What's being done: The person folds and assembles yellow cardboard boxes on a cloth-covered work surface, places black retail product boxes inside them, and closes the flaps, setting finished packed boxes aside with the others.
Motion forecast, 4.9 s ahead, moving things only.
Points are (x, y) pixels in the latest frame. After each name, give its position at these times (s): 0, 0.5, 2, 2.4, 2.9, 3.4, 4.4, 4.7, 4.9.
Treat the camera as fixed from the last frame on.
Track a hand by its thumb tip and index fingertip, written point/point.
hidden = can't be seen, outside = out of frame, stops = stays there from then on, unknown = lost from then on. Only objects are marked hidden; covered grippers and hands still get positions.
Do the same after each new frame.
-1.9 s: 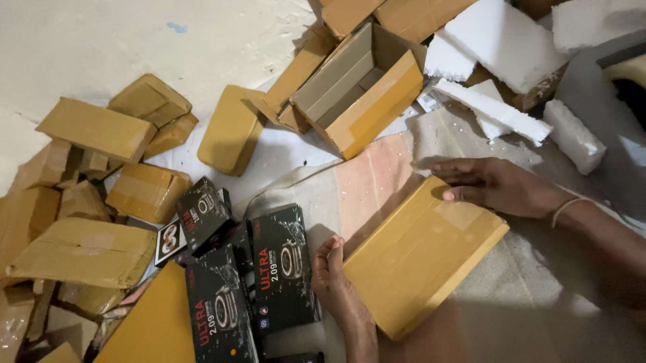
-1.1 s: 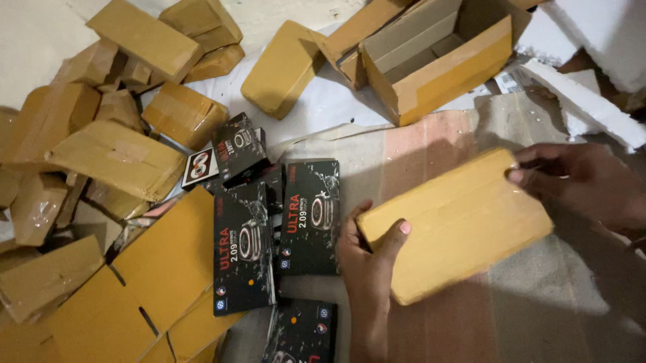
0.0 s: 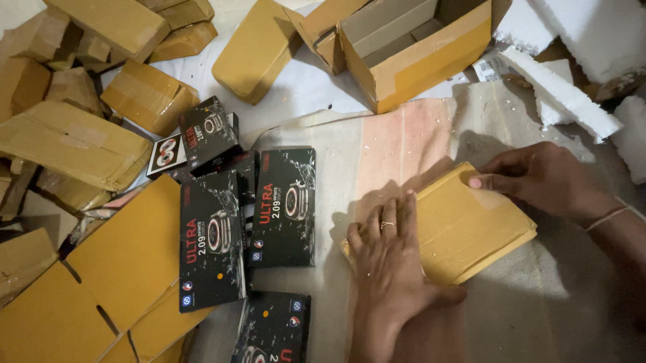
flat yellow cardboard box: (444, 234) (441, 234) (439, 246) (441, 246) (443, 250) (436, 233) (443, 221) (466, 206) (470, 208)
left hand: (461, 299)/(405, 193) (460, 302)/(402, 194) (370, 304)/(345, 236) (360, 265)/(348, 232) (372, 276)/(347, 247) (398, 267)/(363, 251) (517, 170)/(505, 126) (513, 225)/(473, 156) (491, 245)/(449, 191)
right hand: (472, 183)/(484, 182) (481, 193)/(482, 182) (473, 228)/(469, 194) (473, 195)/(486, 192) (473, 202)/(480, 193) (493, 163)/(482, 156) (531, 136)/(485, 153) (537, 134)/(490, 160) (534, 138)/(485, 165)

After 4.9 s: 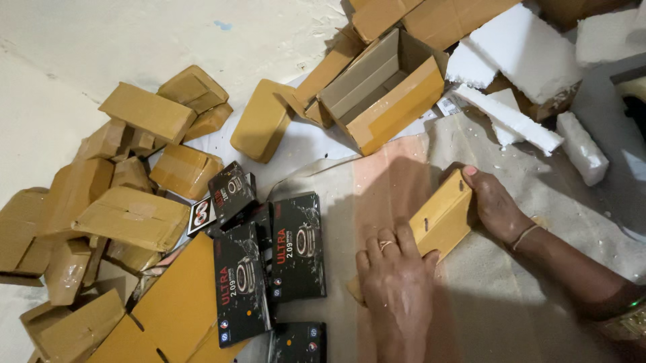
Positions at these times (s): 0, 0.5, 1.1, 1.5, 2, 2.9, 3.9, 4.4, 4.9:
flat yellow cardboard box: (426, 230) (416, 241) (434, 246) (414, 233) (409, 246) (420, 236) (422, 239) (428, 244) (424, 246)
left hand: (441, 258)/(396, 221) (368, 267)/(374, 271) (400, 305)/(384, 241) (384, 274)/(358, 226) (469, 211)/(453, 165) (355, 257)/(337, 235) (344, 259)/(361, 245) (345, 259)/(366, 248) (348, 255)/(359, 263)
right hand: (467, 167)/(442, 191) (467, 170)/(438, 188) (473, 190)/(459, 183) (476, 173)/(441, 189) (469, 189)/(448, 180) (515, 159)/(466, 186) (505, 170)/(471, 181) (520, 171)/(492, 172) (512, 175)/(491, 161)

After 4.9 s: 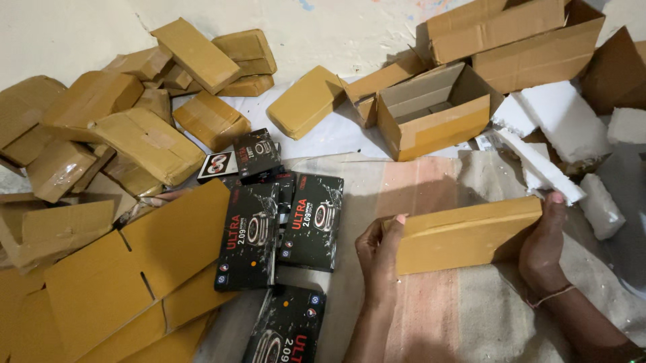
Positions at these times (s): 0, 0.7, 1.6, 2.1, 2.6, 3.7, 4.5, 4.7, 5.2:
flat yellow cardboard box: (464, 236) (462, 236) (459, 234) (461, 234) (460, 235) (462, 232) (457, 233) (482, 230) hidden
left hand: (398, 221)/(404, 232) (407, 220)/(405, 228) (395, 218)/(403, 226) (390, 220)/(403, 231) (389, 219)/(399, 236) (387, 222)/(396, 244) (429, 235)/(412, 221) (427, 232)/(416, 221) outside
right hand: (561, 195)/(535, 185) (554, 194)/(532, 195) (502, 197)/(514, 195) (519, 196)/(520, 203) (528, 197)/(515, 199) (545, 191)/(522, 191) (578, 189)/(503, 189) (586, 174)/(514, 181) (532, 192)/(515, 199)

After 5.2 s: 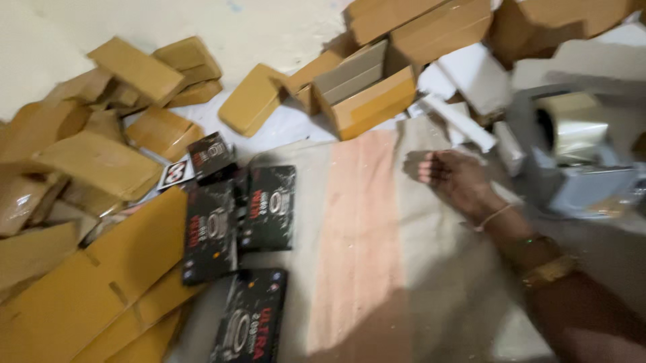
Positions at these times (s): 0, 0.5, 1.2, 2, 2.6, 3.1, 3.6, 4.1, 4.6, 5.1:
black ULTRA smartwatch box: (250, 318) (250, 318) (265, 311) (366, 237) (384, 218) (354, 205) (379, 176) (380, 193) stops
left hand: (607, 264)/(605, 244) (508, 227)/(489, 197) (298, 280)/(266, 233) (341, 207)/(331, 194) (344, 197)/(360, 214) (332, 200)/(329, 192) (323, 191)/(322, 190) (332, 194)/(336, 197) (342, 197)/(339, 197) (316, 162)/(294, 151)
right hand: (436, 145)/(425, 153) (442, 149)/(434, 154) (422, 161)/(415, 165) (360, 232)/(356, 219) (378, 189)/(384, 204) (376, 250)/(340, 190) (407, 145)/(392, 159) (405, 161)/(394, 166) (411, 154)/(397, 166) (405, 159)/(400, 162)

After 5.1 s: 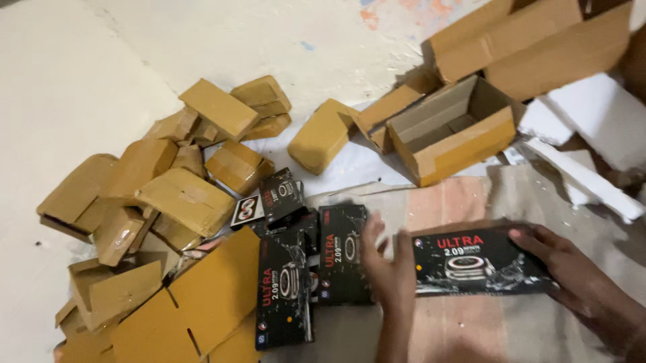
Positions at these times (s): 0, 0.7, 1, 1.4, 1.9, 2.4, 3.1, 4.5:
black ULTRA smartwatch box: (476, 262) (466, 248) (466, 246) (543, 190) (606, 180) (583, 184) (542, 215) (538, 240)
taped yellow cardboard box with flaps: (322, 136) (330, 128) (317, 118) (413, 187) (485, 259) (495, 257) (503, 279) (509, 291)
left hand: (402, 233)/(377, 217) (327, 134)/(313, 160) (321, 118)/(315, 131) (389, 228)/(363, 215) (498, 340)/(452, 263) (465, 324)/(475, 279) (478, 288)/(477, 297) (456, 293)/(406, 243)
right hand: (515, 234)/(503, 232) (508, 235)/(504, 230) (504, 232)/(497, 229) (605, 203)/(600, 196) outside outside (605, 192)/(601, 171) (609, 198)/(606, 192)

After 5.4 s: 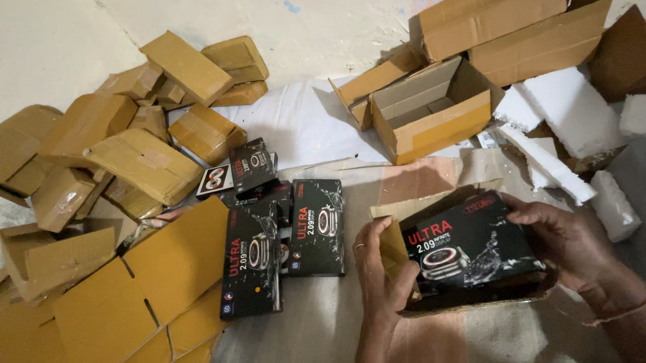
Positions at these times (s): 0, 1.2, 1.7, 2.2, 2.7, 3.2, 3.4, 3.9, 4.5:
black ULTRA smartwatch box: (466, 244) (457, 252) (459, 262) (459, 262) (459, 262) hidden hidden hidden hidden
left hand: (408, 266)/(387, 222) (416, 262)/(389, 223) (413, 260)/(390, 222) (411, 261)/(406, 239) (389, 247)/(368, 227) (406, 253)/(385, 235) (422, 268)/(385, 227) (404, 254)/(388, 230) (408, 253)/(396, 233)
right hand: (517, 219)/(492, 210) (479, 283)/(477, 213) (543, 236)/(532, 215) (494, 242)/(484, 237) (509, 256)/(512, 207) (498, 253)/(505, 218) (484, 271)/(488, 212) (489, 237)/(489, 202) (494, 254)/(496, 247)

